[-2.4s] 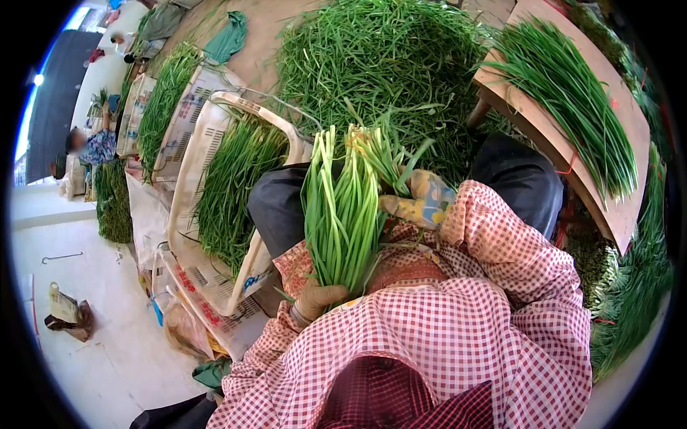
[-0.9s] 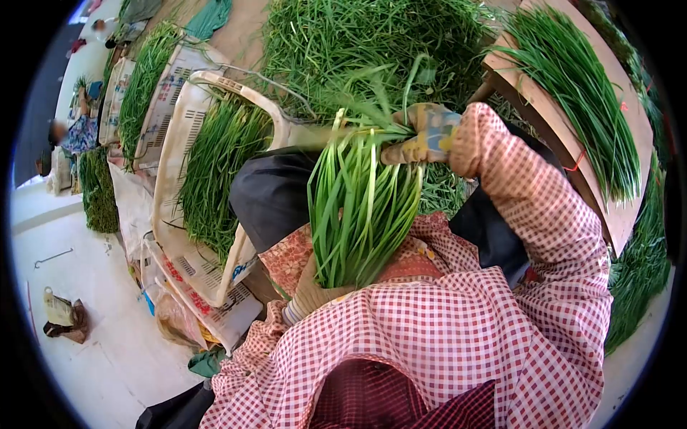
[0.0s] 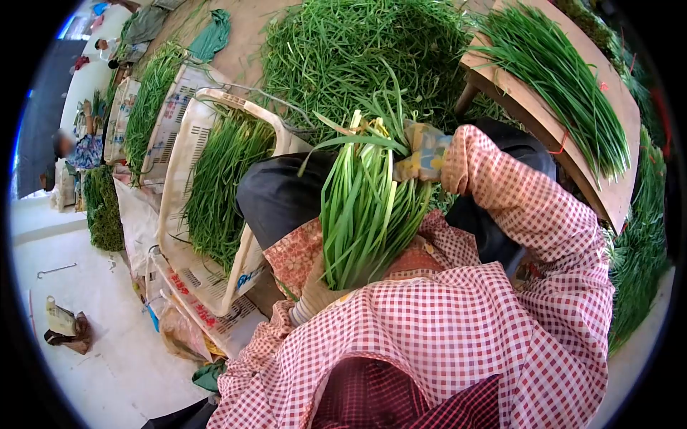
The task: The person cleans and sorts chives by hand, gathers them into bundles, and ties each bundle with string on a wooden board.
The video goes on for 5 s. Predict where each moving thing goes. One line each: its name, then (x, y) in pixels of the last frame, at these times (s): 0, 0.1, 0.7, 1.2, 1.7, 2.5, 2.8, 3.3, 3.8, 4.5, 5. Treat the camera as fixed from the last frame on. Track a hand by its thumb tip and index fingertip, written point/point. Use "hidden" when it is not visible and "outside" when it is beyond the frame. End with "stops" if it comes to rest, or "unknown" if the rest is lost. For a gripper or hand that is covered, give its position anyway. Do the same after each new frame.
handful of loose chive leaves: (381, 123) (377, 119) (395, 40) (322, 137) hidden hidden hidden hidden hidden hidden hidden
right hand: (393, 167)/(385, 152) (393, 166)/(386, 152) (389, 66)/(385, 64) (349, 150)/(338, 146) (419, 117)/(421, 102) (353, 112)/(350, 116) (333, 109)/(326, 98) (331, 75)/(333, 78) (323, 95)/(321, 96) (326, 152)/(318, 146) (407, 79)/(407, 58)

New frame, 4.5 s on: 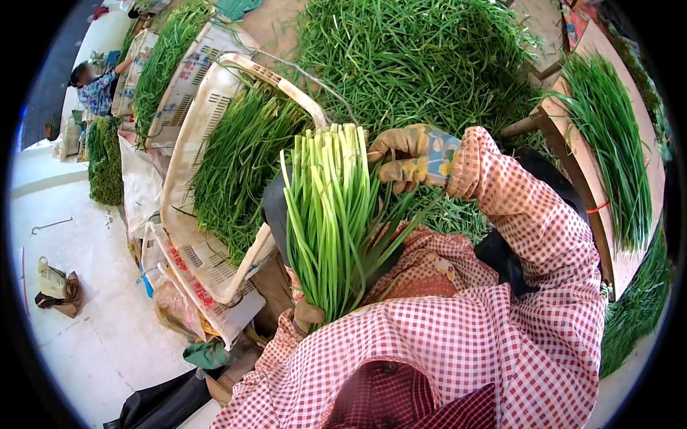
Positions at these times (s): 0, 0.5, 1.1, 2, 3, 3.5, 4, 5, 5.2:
bunch of green chives: hidden hidden hidden (334, 229) (343, 229) (349, 226) (355, 225) (366, 226) (371, 226)
right hand: (379, 171)/(368, 159) (468, 98)/(470, 74) (462, 69)/(466, 61) (374, 199)/(352, 185) (393, 185)/(382, 163) (392, 197)/(386, 171) (379, 198)/(367, 154) (390, 190)/(375, 160) (396, 194)/(369, 160)

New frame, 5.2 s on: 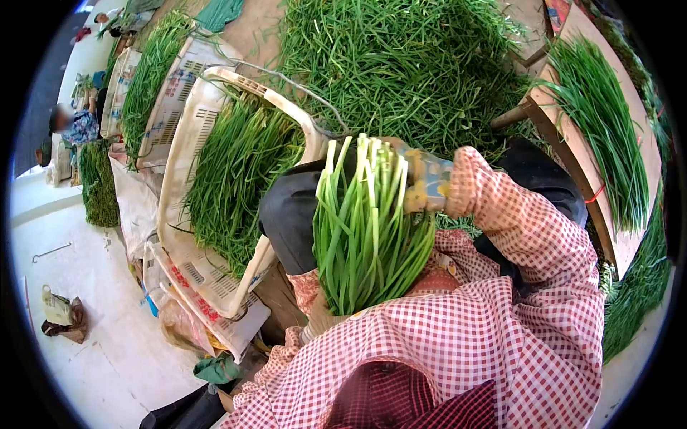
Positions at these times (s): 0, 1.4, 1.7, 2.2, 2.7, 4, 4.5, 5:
bunch of green chives: (367, 231) (374, 228) (379, 231) (374, 232) (320, 229) (403, 274) (402, 268) (422, 251)
left hand: (362, 307)/(336, 265) (360, 306)/(343, 265) (359, 308)/(344, 265) (351, 315)/(344, 270) (325, 329)/(326, 283) (367, 306)/(351, 196) (407, 200)/(404, 194) (428, 250)/(418, 234)
right hand: (389, 198)/(360, 165) (400, 111)/(398, 105) (341, 155)/(321, 128) (355, 111)/(363, 101) (426, 198)/(426, 183) (453, 200)/(436, 127) (436, 200)/(437, 156) (421, 162)/(425, 149)

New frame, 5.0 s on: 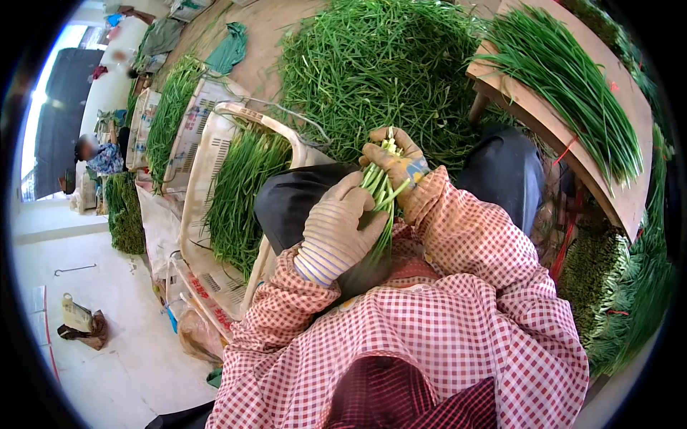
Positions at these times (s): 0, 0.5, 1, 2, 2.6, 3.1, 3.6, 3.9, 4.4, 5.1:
bunch of green chives: (378, 220) (377, 233) (371, 226) (383, 212) (390, 214) (390, 186) (381, 51) (370, 140) (294, 171) (304, 123)
left hand: (381, 217)/(368, 202) (380, 206)/(370, 195) (381, 150)/(376, 148) (402, 209)/(383, 193) (388, 172)/(380, 154) (321, 203)/(305, 164) (292, 258)/(286, 249) (374, 342)/(407, 309) (262, 200)/(343, 179) (336, 164)/(352, 129)
right hand: (365, 145)/(372, 136) (374, 146)/(381, 137) (389, 137)/(385, 132) (383, 139)/(385, 139) (409, 124)/(391, 134) (464, 68)/(462, 64) outside (344, 42)/(342, 27) (319, 273)/(301, 270) (402, 296)/(402, 284)

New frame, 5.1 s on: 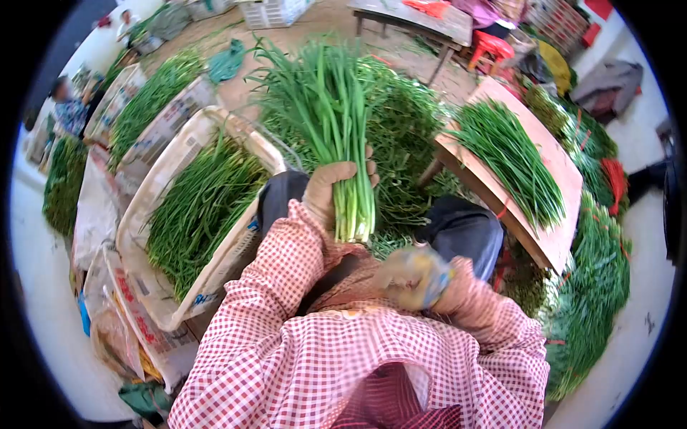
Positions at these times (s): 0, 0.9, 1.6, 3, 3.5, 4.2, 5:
bunch of green chives: (338, 134) (490, 78) (384, 147) (335, 137) (307, 143) (311, 122) (325, 130)
left hand: (356, 171)/(368, 151) (492, 129)/(495, 119) (389, 134)/(396, 124) (344, 132)/(351, 123) (299, 123)/(311, 119) (349, 139)/(353, 130) (367, 155)/(368, 142)
right hand: (383, 294)/(382, 284) (495, 85)/(481, 92) (378, 115)/(385, 115) (408, 202)/(407, 191) (409, 251)/(411, 248) (361, 221)/(383, 173) (377, 196)/(388, 183)

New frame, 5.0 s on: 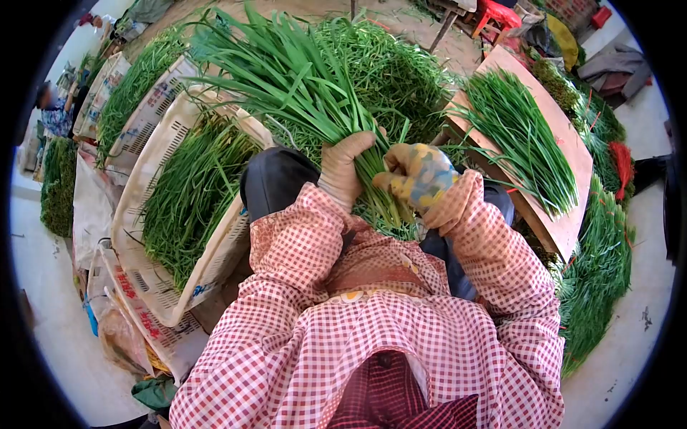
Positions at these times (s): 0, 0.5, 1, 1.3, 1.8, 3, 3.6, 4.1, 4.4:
bunch of green chives: (317, 107) (281, 108) (195, 110) (227, 96) (359, 65) (375, 109) (377, 87) (418, 166) (458, 237)
left hand: (368, 135)/(369, 119) (315, 115)/(331, 106) (207, 94)/(210, 84) (266, 97)/(277, 88) (377, 108)/(391, 96) (404, 128)/(416, 123) (418, 126)/(425, 109) (362, 117)/(380, 105) (328, 96)/(328, 89)
right hand: (380, 182)/(392, 166) (364, 165)/(365, 158) (408, 214)/(411, 208) (401, 137)/(397, 127) (376, 182)/(410, 131) (421, 195)/(451, 128) (436, 168)/(452, 117) (486, 259)/(504, 213) (505, 303)/(518, 277)

